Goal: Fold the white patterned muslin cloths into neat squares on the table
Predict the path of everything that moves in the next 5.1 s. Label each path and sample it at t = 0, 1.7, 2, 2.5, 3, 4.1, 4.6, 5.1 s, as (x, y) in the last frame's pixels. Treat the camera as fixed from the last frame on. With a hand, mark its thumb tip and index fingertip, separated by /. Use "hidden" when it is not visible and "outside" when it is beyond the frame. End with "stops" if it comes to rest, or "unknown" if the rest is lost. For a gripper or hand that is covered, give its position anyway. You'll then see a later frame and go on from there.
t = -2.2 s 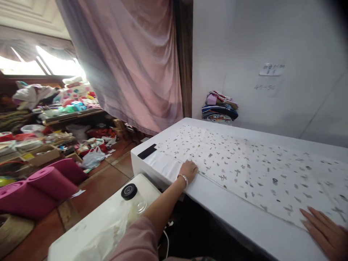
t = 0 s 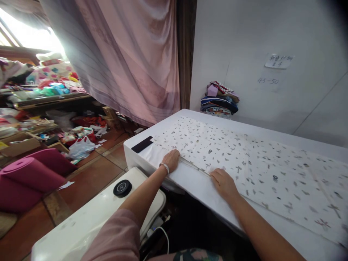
left hand: (178, 156)/(180, 157) (167, 149)/(169, 150) (163, 149)/(167, 149) (163, 147)/(163, 149) (160, 142)/(154, 144) unknown
right hand: (213, 176)/(209, 176) (211, 177)/(205, 176) (211, 178)/(205, 175) (210, 178)/(205, 175) (207, 176)/(202, 176) (243, 179)/(245, 170) (248, 184)/(250, 173) (228, 186)/(226, 174)

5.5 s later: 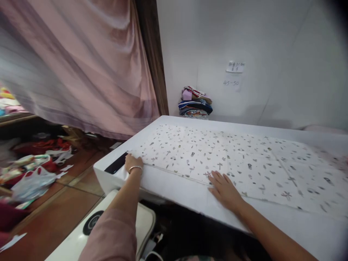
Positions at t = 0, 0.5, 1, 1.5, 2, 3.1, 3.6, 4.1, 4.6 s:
left hand: (139, 157)/(131, 154) (175, 171)/(177, 169) (178, 173)/(180, 173) (176, 174)/(177, 176) (181, 176)/(181, 176) (219, 184)/(217, 186) stops
right hand: (211, 189)/(208, 176) (209, 184)/(206, 182) (208, 181)/(206, 183) (208, 184)/(206, 185) (224, 185)/(219, 184) (251, 188)/(245, 188) (245, 177)/(243, 182) (245, 173)/(244, 178) (258, 190)/(254, 191)

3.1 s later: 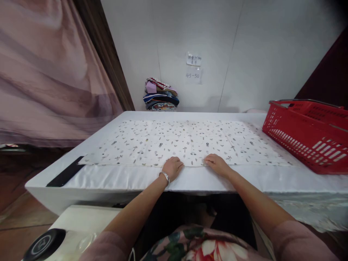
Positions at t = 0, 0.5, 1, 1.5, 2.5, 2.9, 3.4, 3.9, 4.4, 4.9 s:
left hand: (183, 165)/(183, 167) (183, 166)/(183, 166) (183, 165)/(183, 167) (182, 166)/(184, 166) (186, 167)/(188, 166) (186, 167)/(190, 166) (186, 167)/(190, 167) (186, 166)/(189, 166) (186, 166)/(189, 166) (195, 165)/(197, 164)
right hand: (206, 161)/(203, 163) (203, 155)/(202, 158) (203, 151)/(203, 155) (211, 161)/(209, 163) (212, 167)/(209, 168) (190, 164)/(186, 157) (213, 158)/(211, 150) (254, 160)/(250, 159) (255, 161)/(252, 162) (257, 162)/(251, 159)

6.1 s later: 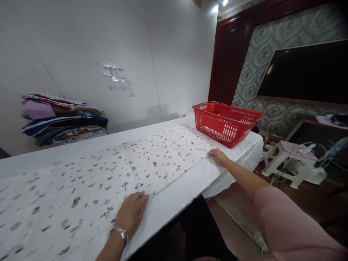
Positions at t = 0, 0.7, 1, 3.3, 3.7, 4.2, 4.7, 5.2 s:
white patterned muslin cloth: (128, 167) (128, 167) (128, 167) (128, 167) (128, 167) (129, 171) (153, 162) (166, 157)
left hand: (146, 200)/(149, 197) (147, 200)/(149, 197) (146, 200)/(148, 197) outside outside outside unknown
right hand: (212, 155)/(207, 155) (221, 147)/(222, 149) (220, 147)/(222, 147) (131, 222)/(131, 218) (122, 230)/(120, 226) (120, 236)/(109, 231) (110, 233)/(103, 222) (130, 171)/(128, 172)

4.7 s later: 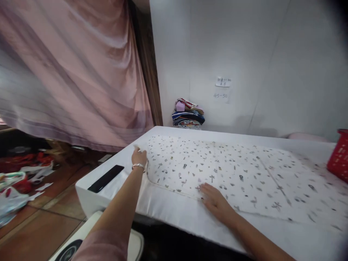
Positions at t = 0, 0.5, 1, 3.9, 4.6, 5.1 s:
white patterned muslin cloth: (240, 170) (250, 173) (249, 172) (221, 177) (212, 173) (212, 180)
right hand: (204, 200)/(199, 188) (229, 167)/(224, 166) (229, 178)/(229, 171) outside/(277, 253) (311, 212)/(313, 219) (289, 174)/(289, 172)

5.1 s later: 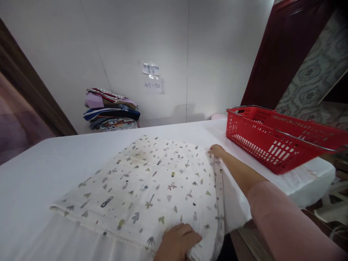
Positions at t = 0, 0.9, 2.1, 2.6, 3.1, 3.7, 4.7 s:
white patterned muslin cloth: (159, 183) (158, 185) (143, 205) (137, 71) (152, 164) (152, 170) (151, 168)
left hand: (197, 257)/(202, 243) outside/(203, 254) (55, 187)/(68, 183) unknown
right hand: (209, 152)/(209, 150) (218, 155)/(218, 155) (213, 147)/(213, 142) (220, 42)/(213, 36) (199, 177)/(200, 175) (205, 191)/(203, 187) (185, 198)/(181, 194)

